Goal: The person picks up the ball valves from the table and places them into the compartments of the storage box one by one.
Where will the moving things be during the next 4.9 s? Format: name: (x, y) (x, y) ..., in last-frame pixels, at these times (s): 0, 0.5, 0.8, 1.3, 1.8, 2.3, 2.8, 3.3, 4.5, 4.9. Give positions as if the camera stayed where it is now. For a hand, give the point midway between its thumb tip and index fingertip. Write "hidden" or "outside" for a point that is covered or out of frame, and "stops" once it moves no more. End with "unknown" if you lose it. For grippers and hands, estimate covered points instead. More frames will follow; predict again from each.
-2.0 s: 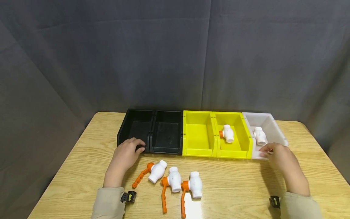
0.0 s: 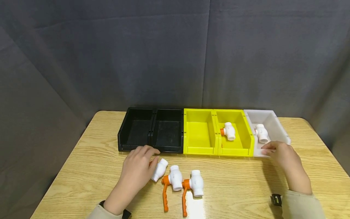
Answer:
white ball valve with orange handle: (196, 183) (196, 183) (196, 183) (196, 183) (196, 183) (196, 183) (197, 184) (197, 184) (206, 187) (205, 178)
left hand: (160, 153) (175, 160) (184, 164) (197, 172) (204, 180) (204, 183) (203, 184) (203, 184) (210, 187) (210, 179)

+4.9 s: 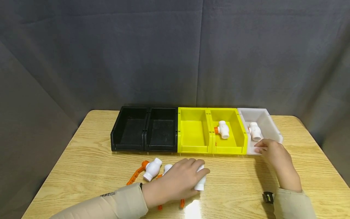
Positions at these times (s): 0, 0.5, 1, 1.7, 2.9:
white ball valve with orange handle: (199, 177) (196, 165) (194, 151) (195, 136) (195, 120)
left hand: (203, 177) (200, 166) (198, 153) (198, 139) (198, 123)

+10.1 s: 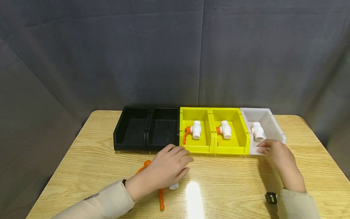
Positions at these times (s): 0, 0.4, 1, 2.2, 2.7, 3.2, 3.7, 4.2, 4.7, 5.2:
white ball valve with orange handle: (172, 178) (172, 178) (172, 178) (172, 177) (172, 178) (173, 178) (173, 176) (173, 176) (171, 162) (168, 148)
left hand: (190, 161) (184, 162) (180, 169) (179, 175) (179, 176) (180, 176) (180, 175) (180, 175) (179, 162) (176, 148)

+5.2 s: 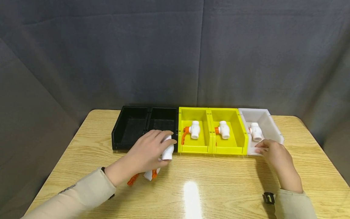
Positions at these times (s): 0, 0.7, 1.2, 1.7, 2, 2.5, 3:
white ball valve with orange handle: (167, 148) (167, 132) (164, 125) (164, 122) stops
left hand: (174, 148) (174, 133) (171, 128) (170, 124) stops

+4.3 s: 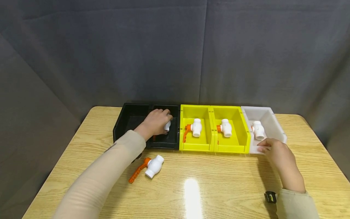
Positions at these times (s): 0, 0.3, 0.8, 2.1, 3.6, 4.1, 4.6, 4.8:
left hand: (171, 125) (171, 126) (171, 127) (171, 127) (171, 130) (168, 135) (169, 143) (168, 148)

